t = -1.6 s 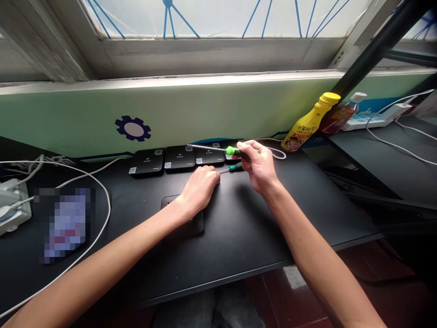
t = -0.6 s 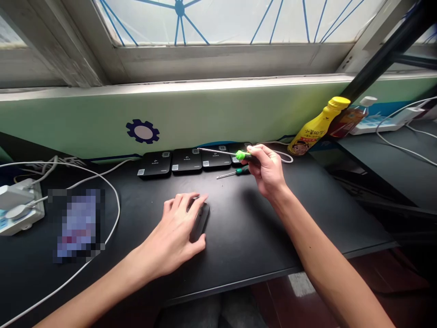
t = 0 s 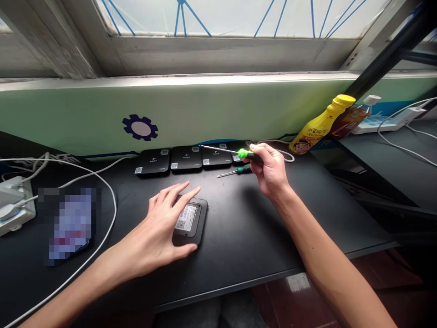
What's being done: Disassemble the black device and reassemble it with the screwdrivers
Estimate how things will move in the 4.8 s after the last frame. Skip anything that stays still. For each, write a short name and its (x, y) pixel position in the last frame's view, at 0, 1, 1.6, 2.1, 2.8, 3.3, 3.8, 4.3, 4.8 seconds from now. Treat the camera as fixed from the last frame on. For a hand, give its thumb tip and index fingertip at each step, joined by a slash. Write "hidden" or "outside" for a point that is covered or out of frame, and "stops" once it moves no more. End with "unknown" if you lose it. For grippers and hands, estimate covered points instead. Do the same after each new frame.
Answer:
large green and black screwdriver: (242, 154) (250, 151) (253, 149) (249, 152) (250, 154) (249, 155) (248, 156) (229, 168) (230, 176)
tiny silver screw: (223, 185) hidden (220, 224) (198, 235) hidden hidden hidden (223, 190) (223, 190)
left hand: (192, 239)/(201, 193) (226, 184)/(225, 186) (224, 221)/(226, 224) (202, 237)/(203, 226) (217, 189)/(222, 194) (218, 191)/(225, 198) (207, 218)/(193, 183) (188, 244)/(188, 190) (185, 240)/(182, 189)
right hand: (249, 145)/(255, 155) (258, 144)/(264, 148) (261, 142)/(266, 150) (255, 145)/(260, 152) (259, 148)/(265, 151) (258, 146)/(265, 152) (257, 148)/(262, 151) (231, 161)/(235, 156) (232, 154)/(230, 157)

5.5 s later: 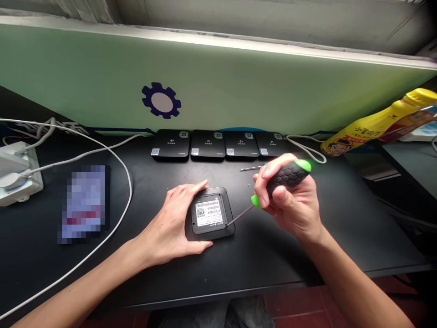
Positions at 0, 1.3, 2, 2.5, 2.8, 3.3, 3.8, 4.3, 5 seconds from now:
large green and black screwdriver: (263, 196) (255, 217) (253, 227) (249, 225) (250, 228) (250, 224) (247, 219) (248, 223) (246, 226)
left hand: (207, 239)/(210, 185) (230, 228)/(234, 229) (230, 230)/(231, 234) (230, 232)/(235, 232) (232, 233)/(230, 235) (232, 232)/(236, 230) (232, 231)/(227, 235) (231, 231)/(233, 232) (230, 234)/(231, 236)
right hand: (273, 191)/(267, 179) (231, 226)/(218, 215) (242, 251)/(236, 226) (236, 262)/(257, 222) (240, 256)/(246, 228) (231, 257)/(242, 228) (238, 239)/(251, 213) (235, 263)/(251, 223) (230, 254)/(231, 223)

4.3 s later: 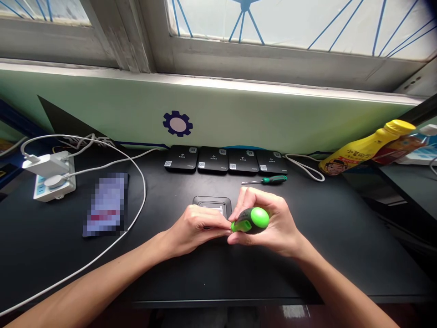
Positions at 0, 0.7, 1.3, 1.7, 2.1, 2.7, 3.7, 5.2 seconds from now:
large green and black screwdriver: (243, 224) (241, 226) (240, 227) (240, 228) (239, 224) (244, 220) (244, 216) (250, 218)
left hand: (230, 235)/(232, 237) (229, 237)/(230, 240) (231, 236)/(226, 241) (229, 241)/(234, 210) (226, 244)/(230, 210) (227, 245)/(229, 212) (227, 244)/(231, 209) (230, 243)/(232, 200)
right hand: (230, 256)/(246, 225) (227, 250)/(229, 222) (230, 253)/(236, 221) (228, 247)/(236, 229) (236, 239)/(237, 221) (230, 241)/(246, 219) (232, 239)/(233, 205) (235, 238)/(249, 218)

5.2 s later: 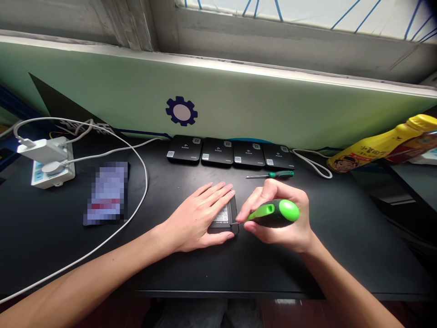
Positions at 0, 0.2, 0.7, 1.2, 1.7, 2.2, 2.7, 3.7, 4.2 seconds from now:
large green and black screwdriver: (259, 214) (257, 217) (262, 216) (259, 213) (257, 212) (257, 211) (257, 211) (263, 220) (247, 213)
right hand: (242, 234)/(259, 214) (247, 230)/(244, 217) (244, 244)/(256, 209) (252, 229)/(238, 215) (242, 234)/(237, 208) (241, 230)/(244, 193) (244, 235)/(255, 205) (248, 246)/(260, 218) (247, 231)/(237, 201)

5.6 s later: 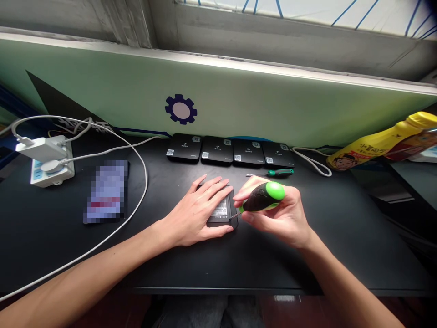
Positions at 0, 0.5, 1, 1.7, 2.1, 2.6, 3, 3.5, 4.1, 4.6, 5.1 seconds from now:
large green and black screwdriver: (251, 203) (264, 193) (278, 178) (279, 203) (269, 228) (258, 231) (279, 203) (278, 185) (273, 187) stops
left hand: (233, 230)/(235, 191) (232, 228)/(237, 190) (225, 206)/(227, 204) (224, 203)/(235, 214) (226, 199)/(205, 225) (228, 205)/(204, 224) (223, 206)/(230, 207) (221, 210)/(231, 202) stops
right hand: (240, 219)/(238, 204) (253, 203)/(248, 185) (269, 180)/(265, 170) (262, 186)/(247, 193) (232, 215)/(231, 206) (235, 210)/(230, 205) (256, 186)/(256, 186) (253, 182)/(260, 185) (250, 185)/(258, 191) stops

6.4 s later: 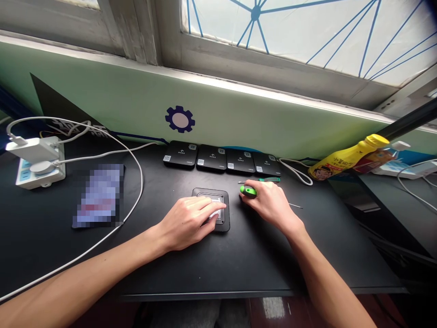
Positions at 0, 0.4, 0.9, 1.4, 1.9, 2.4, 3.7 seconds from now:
large green and black screwdriver: (263, 196) (269, 193) (266, 197) (265, 197) (265, 196) (264, 195) (298, 175)
left hand: (215, 214)/(226, 208) (215, 214)/(226, 208) (215, 214)/(226, 208) (215, 214)/(225, 207) (214, 214)/(226, 207) (214, 214)/(226, 207) (222, 229)/(224, 195)
right hand: (244, 193)/(244, 192) (245, 188)/(250, 193) (245, 196)/(248, 195) (244, 195)/(248, 195) (244, 194)/(247, 194) (247, 191)/(247, 194) (283, 157)/(275, 174)

